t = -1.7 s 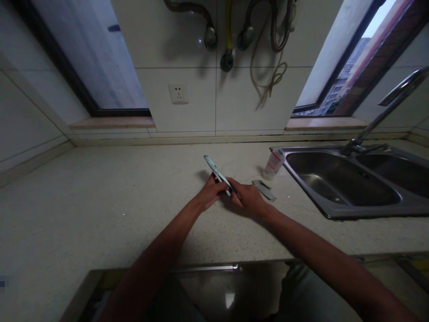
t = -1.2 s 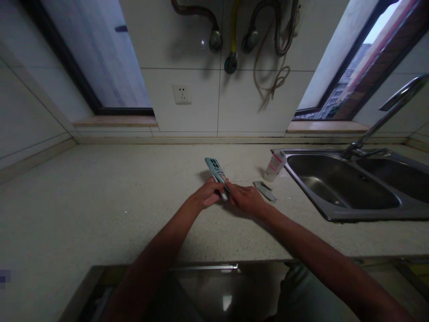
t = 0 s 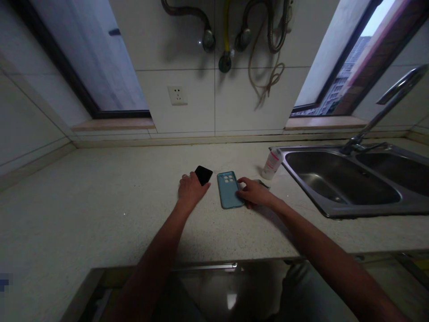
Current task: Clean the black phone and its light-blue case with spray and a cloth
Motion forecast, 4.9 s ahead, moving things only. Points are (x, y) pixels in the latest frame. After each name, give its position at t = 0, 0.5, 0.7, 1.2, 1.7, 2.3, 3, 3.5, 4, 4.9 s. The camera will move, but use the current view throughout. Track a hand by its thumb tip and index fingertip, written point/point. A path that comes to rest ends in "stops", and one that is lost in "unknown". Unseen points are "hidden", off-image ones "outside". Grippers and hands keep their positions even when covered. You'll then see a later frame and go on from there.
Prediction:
translucent cleaner tube with pink label: (272, 163) (272, 163) (272, 163) (272, 163) (270, 158) (244, 170) (243, 174) (243, 174) (256, 169) (279, 156)
left hand: (208, 183)/(194, 176) (206, 181)/(192, 176) (205, 181)/(191, 176) (208, 175)/(192, 170) (226, 177)/(224, 170) (234, 175)/(227, 171) (225, 178)/(225, 187) (225, 177)/(225, 186) (225, 179)/(230, 183) (259, 188)/(260, 187)
right hand: (239, 194)/(235, 185) (236, 196)/(232, 182) (235, 197)/(230, 183) (286, 152)/(295, 144) (270, 155)/(271, 155) (252, 167)/(250, 164) (253, 164)/(248, 166) (253, 164)/(247, 166) (266, 156)/(267, 159) (294, 151)/(290, 152)

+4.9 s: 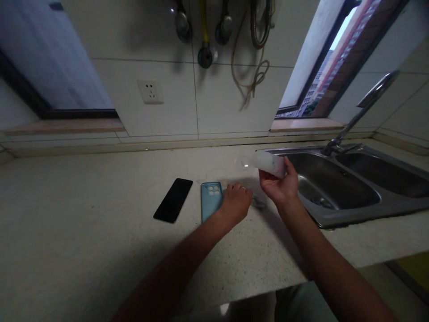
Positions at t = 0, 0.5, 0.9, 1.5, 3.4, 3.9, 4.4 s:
translucent cleaner tube with pink label: (268, 163) (266, 165) (258, 170) (250, 174) (240, 190) (243, 178) (242, 176)
small grey cloth: (257, 202) (232, 194) (214, 188) (204, 195) (215, 201) (213, 199) (209, 202)
left hand: (248, 199)/(249, 198) (230, 190)/(231, 185) (211, 178)/(211, 181) (204, 178)/(201, 189) (213, 188)/(218, 185) (206, 185)/(213, 183) (205, 182)/(207, 186)
right hand: (283, 157)/(279, 158) (282, 158)/(277, 157) (273, 159)/(270, 159) (261, 164)/(258, 167) (236, 201)/(236, 181) (255, 175)/(248, 167) (256, 166)/(249, 165)

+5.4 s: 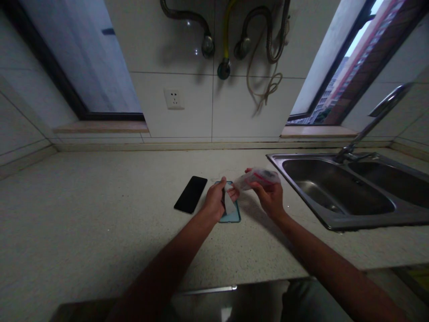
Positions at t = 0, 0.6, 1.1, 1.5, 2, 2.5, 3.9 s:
light-blue phone case: (229, 202) (229, 202) (229, 202) (229, 202) (229, 202) (229, 202) (238, 203)
translucent cleaner tube with pink label: (257, 180) (275, 171) stops
small grey cloth: (229, 201) (216, 187) (223, 193) (233, 204) (238, 210) (235, 210) (249, 193)
left hand: (226, 179)/(228, 182) (211, 174)/(218, 173) (223, 180)/(227, 178) (234, 178)/(238, 185) (243, 179)/(249, 189) (231, 177)/(239, 182) (228, 191)/(229, 187)
right hand: (249, 183)/(254, 172) (270, 167)/(274, 166) (268, 171)/(276, 162) (233, 190)/(232, 188) (235, 190)/(237, 195) (233, 199)/(234, 199) (243, 183)/(244, 183)

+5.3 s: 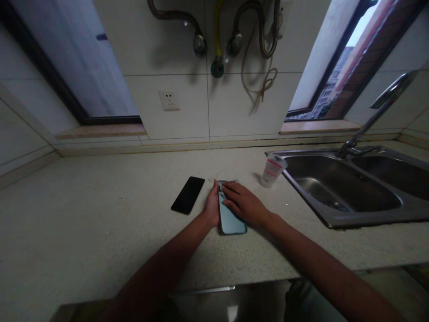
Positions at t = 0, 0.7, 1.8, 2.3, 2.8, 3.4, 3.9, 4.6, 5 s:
light-blue phone case: (231, 208) (222, 199) (221, 198) (232, 207) (235, 213) (225, 203) (225, 202) (230, 207) (234, 213)
small grey cloth: (227, 190) (222, 203) (227, 209) (230, 192) (226, 188) (222, 203) (231, 220) (231, 189) (228, 188)
left hand: (219, 180)/(235, 184) (207, 178)/(226, 180) (205, 178)/(225, 177) (220, 180)/(236, 182) (222, 182)/(240, 187) (213, 179)/(231, 183) (213, 178)/(232, 184) (220, 179)/(236, 184) (224, 181)/(239, 189)
right hand: (224, 203)/(218, 190) (222, 229)/(216, 227) (230, 211)/(229, 207) (233, 190)/(230, 189) (227, 188)/(224, 187) (220, 210)/(218, 212) (235, 223)/(235, 229) (235, 188)/(234, 189) (229, 186)/(228, 186)

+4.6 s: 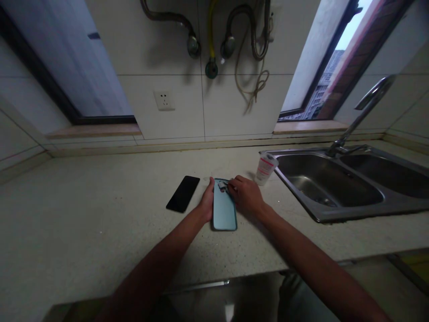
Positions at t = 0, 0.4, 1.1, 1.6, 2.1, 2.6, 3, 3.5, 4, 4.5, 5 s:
light-blue phone case: (224, 204) (227, 210) (219, 200) (216, 199) (221, 202) (227, 214) (224, 209) (217, 201) (220, 202) (225, 209) (224, 200)
small grey cloth: (225, 187) (222, 186) (212, 216) (222, 213) (224, 191) (223, 188) (217, 206) (219, 220) (222, 195) (228, 190) (235, 182)
left hand: (214, 178)/(230, 182) (218, 179)/(233, 187) (209, 178)/(225, 182) (206, 177)/(223, 179) (212, 176)/(227, 182) (218, 179)/(239, 192) (213, 179)/(231, 187) (206, 177)/(226, 182) (209, 176)/(226, 182) (218, 178)/(234, 192) (221, 177)/(226, 186)
right hand: (229, 186)/(228, 187) (223, 184)/(222, 184) (213, 219)/(211, 221) (226, 214)/(229, 217) (229, 189)/(229, 190) (225, 184)/(223, 185) (216, 207)/(214, 208) (223, 223)/(225, 227) (226, 199)/(226, 201) (229, 184)/(229, 186) (235, 176)/(233, 179)

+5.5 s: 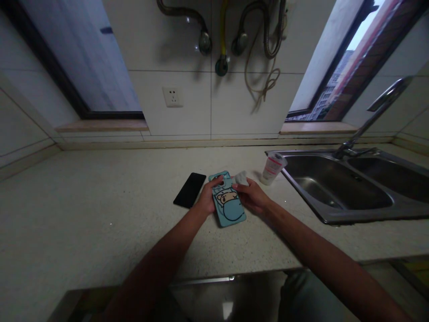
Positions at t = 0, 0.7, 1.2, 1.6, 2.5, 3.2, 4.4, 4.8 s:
light-blue phone case: (227, 199) (231, 205) (225, 200) (221, 195) (228, 203) (234, 208) (224, 199) (225, 198)
small grey cloth: (240, 180) (245, 170) (225, 198) (221, 206) (219, 197) (238, 179) (223, 202) (222, 201)
left hand: (224, 178)/(229, 174) (220, 175)/(238, 181) (211, 174)/(228, 176) (206, 174)/(225, 175) (215, 174)/(234, 176) (221, 176)/(236, 183) (209, 172)/(229, 174) (210, 171)/(230, 175)
right hand: (233, 186)/(232, 181) (241, 177)/(236, 169) (224, 213)/(220, 186) (221, 223)/(214, 197) (215, 206)/(210, 188) (236, 179)/(229, 173) (224, 211)/(220, 211) (223, 208)/(220, 207)

